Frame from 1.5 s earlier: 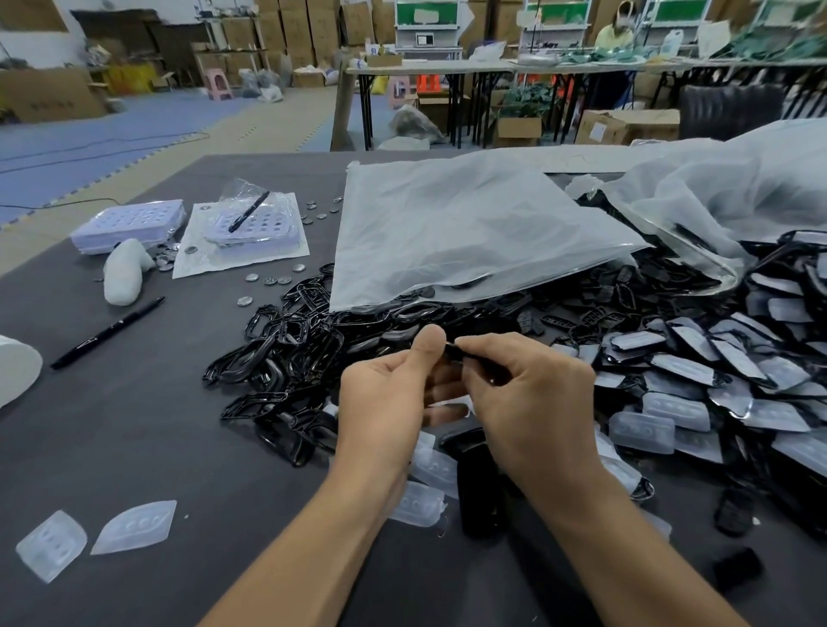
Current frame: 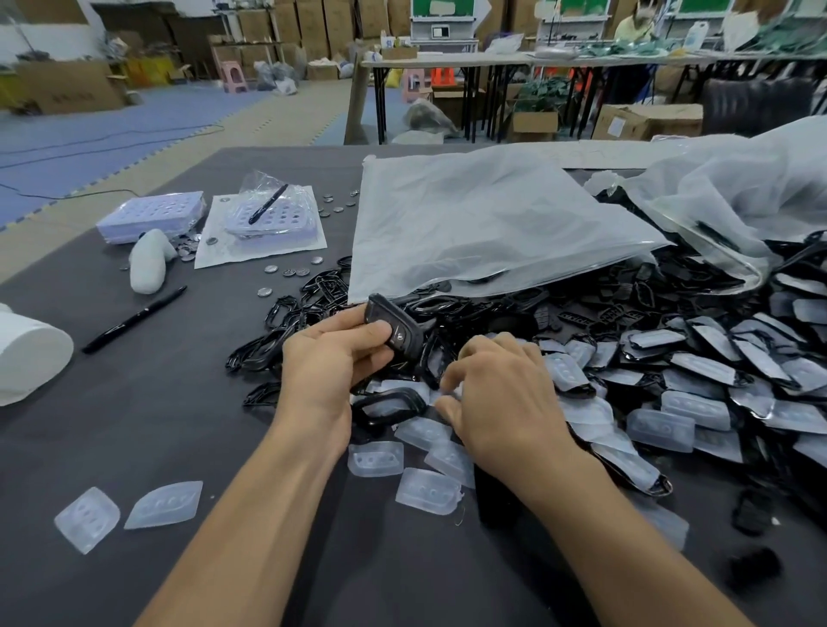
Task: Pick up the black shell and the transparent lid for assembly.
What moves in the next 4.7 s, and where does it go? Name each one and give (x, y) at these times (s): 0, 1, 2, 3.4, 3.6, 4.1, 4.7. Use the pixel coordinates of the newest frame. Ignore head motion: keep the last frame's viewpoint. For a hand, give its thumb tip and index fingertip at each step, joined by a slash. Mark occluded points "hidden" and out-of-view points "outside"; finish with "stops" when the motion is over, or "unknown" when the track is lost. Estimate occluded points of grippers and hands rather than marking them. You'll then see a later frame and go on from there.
black key fob shell: (394, 327) (446, 352) (444, 351) (453, 361) (459, 358) stops
transparent lid: hidden (458, 332) (450, 356) (453, 360) (457, 361) (458, 358) (460, 353)
left hand: (387, 335)/(381, 312) (443, 359)/(444, 339) (430, 341)/(436, 339) (450, 343)/(460, 337) (445, 335)/(470, 344) (437, 331)/(469, 344) (452, 351)/(462, 339)
right hand: (431, 392)/(437, 393) (471, 350)/(457, 350) (465, 341)/(489, 319) (457, 358)/(469, 382) (471, 358)/(481, 378) (473, 354)/(486, 379) (472, 349)/(488, 347)

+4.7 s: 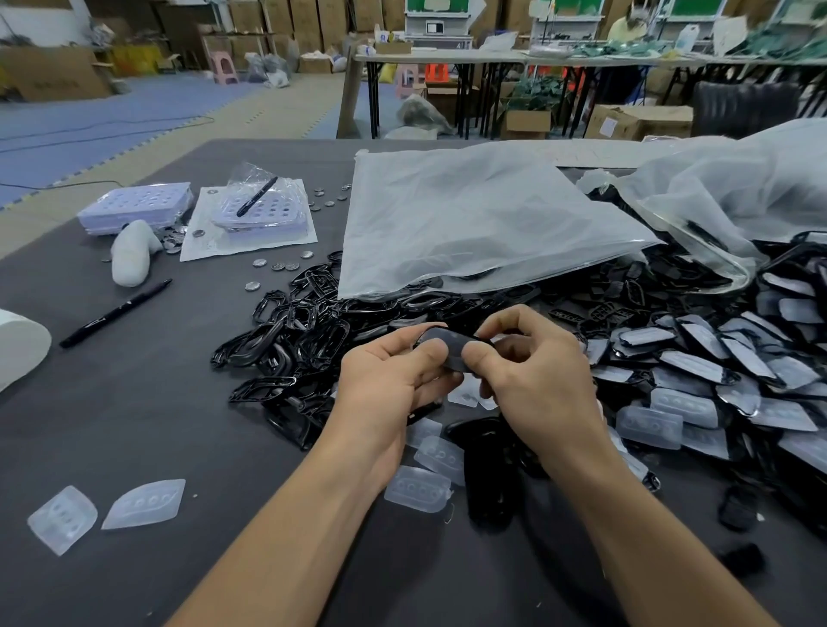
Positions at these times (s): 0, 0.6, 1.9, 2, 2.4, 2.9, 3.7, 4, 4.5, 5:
black key fob shell: (451, 349) (453, 355) (462, 351) (463, 350) (466, 350) (461, 353) (464, 364) (462, 368) (466, 368) (466, 362)
transparent lid: (451, 349) (453, 355) (461, 351) (461, 350) (462, 350) (458, 349) (464, 364) (462, 371) (466, 369) (465, 362)
left hand: (443, 347)/(454, 335) (437, 344)/(446, 332) (434, 342)/(449, 336) (437, 342)/(450, 336) (432, 350)/(442, 336) (452, 353)/(466, 348) (460, 348)/(469, 351) (449, 351)/(467, 352) (448, 364)/(469, 353) (449, 361)/(461, 350)
right hand: (463, 344)/(480, 342) (467, 343)/(464, 350) (479, 351)/(459, 338) (464, 354)/(460, 337) (481, 357)/(468, 331) (466, 352)/(458, 341) (481, 349)/(458, 346) (474, 345)/(457, 348) (482, 352)/(469, 352) (473, 372)/(470, 341)

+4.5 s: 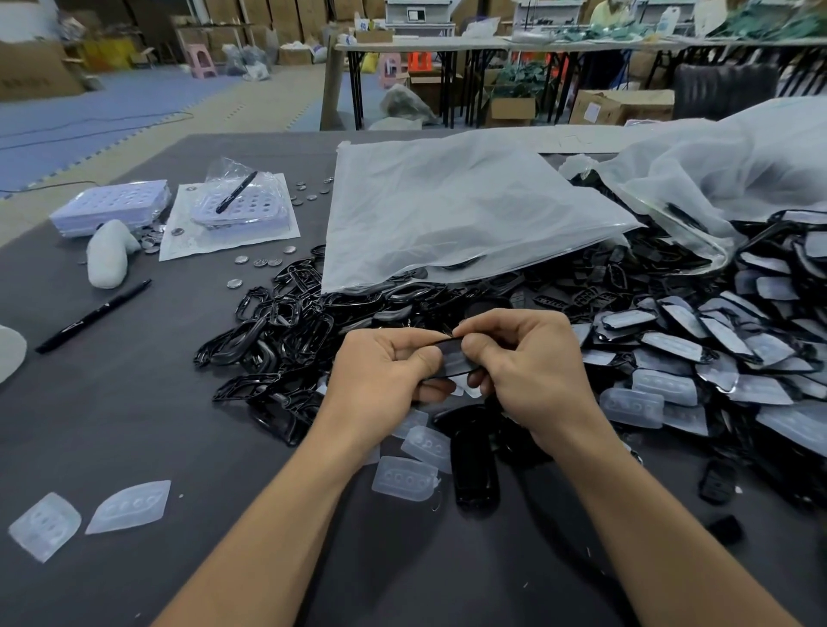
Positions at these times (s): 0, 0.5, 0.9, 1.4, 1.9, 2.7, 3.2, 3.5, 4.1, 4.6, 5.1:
black key fob shell: (452, 357) (452, 351) (453, 349) (457, 343) (448, 336) (455, 340) (462, 332) (457, 332) (454, 341) (465, 352) (455, 337)
transparent lid: (452, 358) (451, 351) (450, 349) (454, 343) (448, 336) (451, 342) (458, 332) (453, 332) (450, 341) (465, 345) (451, 324)
left hand: (434, 353)/(455, 342) (436, 351)/(447, 339) (432, 362)/(437, 342) (427, 362)/(456, 340) (429, 343)/(436, 337) (431, 351)/(440, 340) (427, 363)/(453, 340) (432, 350)/(444, 356) (428, 361)/(437, 372) (450, 359)/(469, 326) (443, 339)/(453, 334)
right hand: (468, 340)/(455, 341) (460, 360)/(455, 330) (470, 352)/(455, 333) (467, 336)/(462, 324) (476, 320)/(478, 322) (462, 339)/(479, 308) (469, 329)/(478, 313) (471, 334)/(471, 317) (466, 328)/(469, 330) (472, 338)/(474, 338) (472, 330)/(463, 331)

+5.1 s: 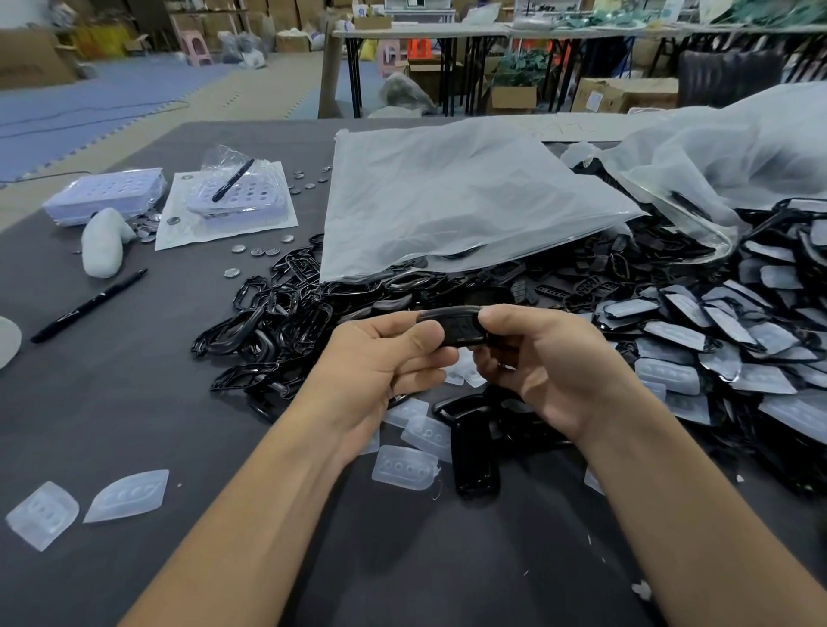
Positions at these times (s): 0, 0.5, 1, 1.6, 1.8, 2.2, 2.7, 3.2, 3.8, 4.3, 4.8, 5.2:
black key fob shell: (456, 326) (461, 325) (686, 285) hidden hidden hidden hidden hidden hidden hidden hidden hidden
transparent lid: (452, 313) (457, 310) (686, 280) hidden hidden hidden hidden hidden hidden hidden hidden hidden
black key fob shell frame: hidden hidden hidden hidden hidden (416, 317) (380, 326) (412, 318) (427, 331) (429, 333) (425, 325) (429, 324)
black shell button insert: hidden hidden hidden hidden hidden hidden (508, 282) (412, 344) (429, 334) (429, 333) (425, 325) (429, 322)
left hand: (445, 327)/(454, 322) (435, 328)/(446, 326) (551, 350)/(558, 322) (503, 315)/(515, 272) (423, 317)/(435, 270) (410, 312)/(422, 297) (366, 317)/(352, 289) (390, 321)/(394, 298) (429, 344)/(420, 319) (433, 359)/(426, 322) (424, 357)/(423, 316) (425, 366)/(422, 313)
right hand: (474, 319)/(465, 319) (484, 326)/(459, 327) (693, 289)/(683, 287) (674, 283)/(640, 284) (589, 281)/(558, 278) (512, 291)/(505, 280) (520, 283)/(507, 281) (424, 334)/(433, 327) (441, 321)/(433, 317) (435, 336)/(432, 305) (432, 331)/(427, 307) (433, 329)/(430, 307)

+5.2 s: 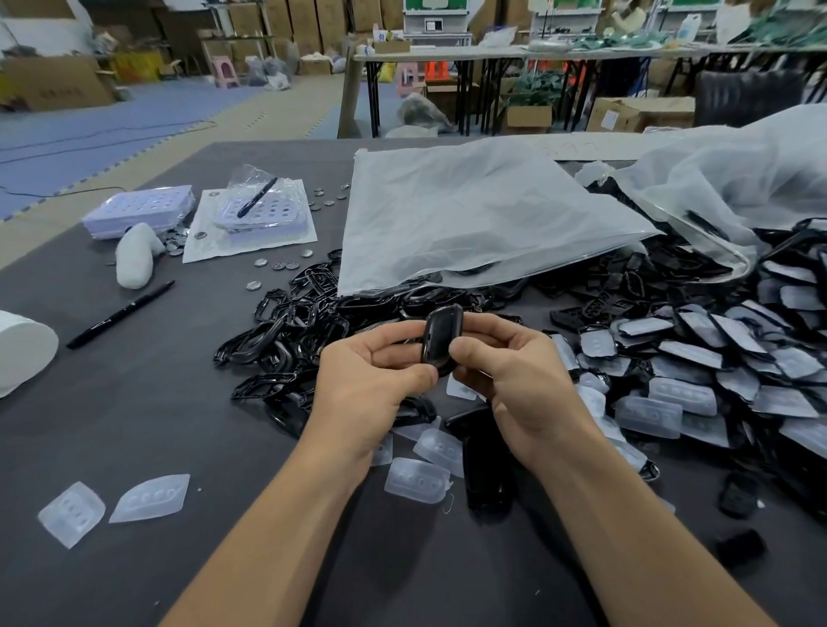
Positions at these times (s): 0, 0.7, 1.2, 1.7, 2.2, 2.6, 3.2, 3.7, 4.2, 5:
black key fob shell frame: (442, 339) (431, 321) (444, 332) (441, 337) (424, 346) (433, 355) (377, 332) (364, 325) (390, 341) (416, 356)
black shell button insert: (442, 336) (445, 357) (450, 332) (441, 335) (424, 346) (433, 355) (381, 333) (369, 326) (392, 341) (418, 355)
transparent lid: (439, 450) (439, 450) (439, 450) (439, 450) (439, 450) (439, 450) (439, 450) (422, 427) (437, 364) (448, 357)
left hand: (437, 380)/(435, 328) (430, 359)/(427, 310) (445, 367)/(441, 346) (440, 358)/(435, 346) (424, 357)/(433, 325) (425, 349)/(435, 334) (374, 328)/(378, 323) (371, 324)/(370, 323) (406, 343)/(411, 341) (425, 352)/(437, 339)
right hand: (446, 344)/(443, 322) (446, 357)/(438, 342) (463, 341)/(455, 320) (458, 352)/(440, 320) (448, 338)/(452, 294) (446, 347)/(444, 349) (438, 346)/(437, 361) (416, 413)/(425, 421) (439, 354)/(435, 355) (454, 335)/(455, 346)

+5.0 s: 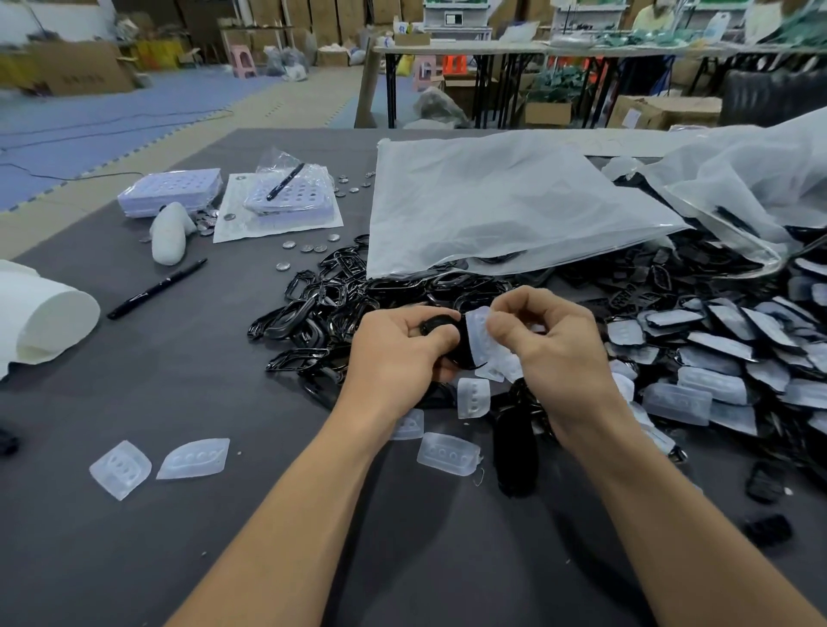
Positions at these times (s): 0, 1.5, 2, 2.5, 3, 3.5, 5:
black key fob shell frame: (447, 336) (478, 355) (474, 347) (466, 340) (472, 342) (467, 342) (467, 335)
transparent lid: (482, 336) (474, 352) (469, 341) (465, 338) (472, 341) (467, 342) (463, 335)
left hand: (455, 333)/(468, 320) (471, 380)/(500, 344) (471, 357)/(498, 335) (454, 334)/(475, 323) (462, 323)/(467, 321) (455, 321)/(475, 317) (441, 341)/(456, 315)
right hand: (486, 317)/(489, 326) (475, 331)/(479, 334) (472, 327)/(482, 335) (475, 343)/(469, 327) (475, 324)/(470, 322) (469, 326)/(462, 322) (483, 343)/(477, 295)

